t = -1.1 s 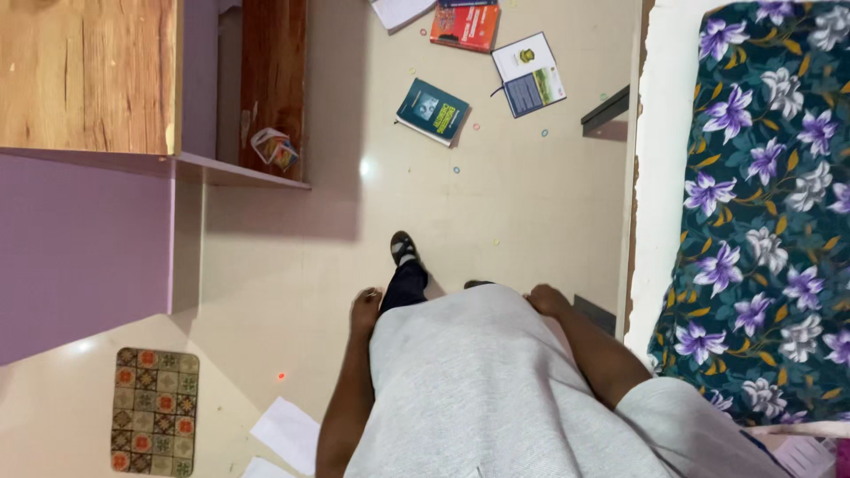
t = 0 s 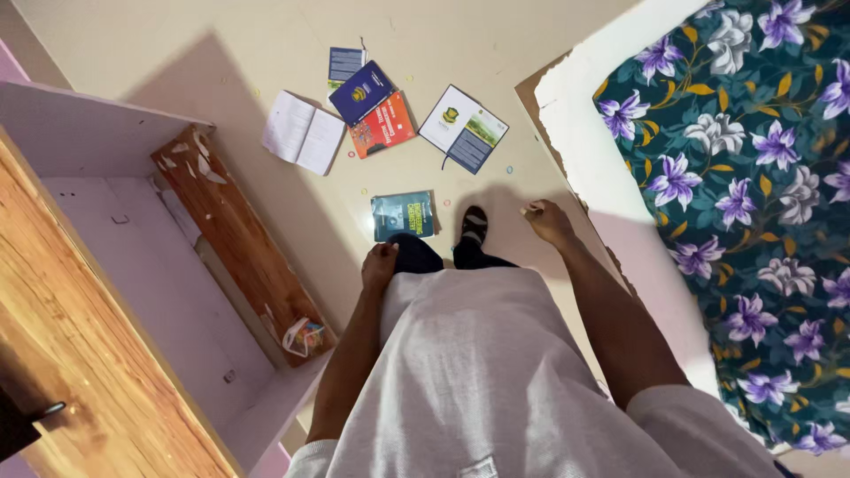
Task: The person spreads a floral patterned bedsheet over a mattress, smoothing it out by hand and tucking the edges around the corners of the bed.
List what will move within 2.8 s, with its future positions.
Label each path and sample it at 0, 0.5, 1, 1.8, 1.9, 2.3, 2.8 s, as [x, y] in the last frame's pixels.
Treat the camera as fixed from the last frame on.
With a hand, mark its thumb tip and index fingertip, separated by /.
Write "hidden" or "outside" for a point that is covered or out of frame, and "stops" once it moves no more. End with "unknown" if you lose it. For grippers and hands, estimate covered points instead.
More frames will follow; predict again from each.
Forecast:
left hand: [398, 240]/[390, 242] [396, 123]/[385, 124] [430, 39]/[425, 45] outside outside outside outside
right hand: [517, 209]/[529, 202] [464, 166]/[473, 158] [522, 41]/[525, 59] outside outside outside outside

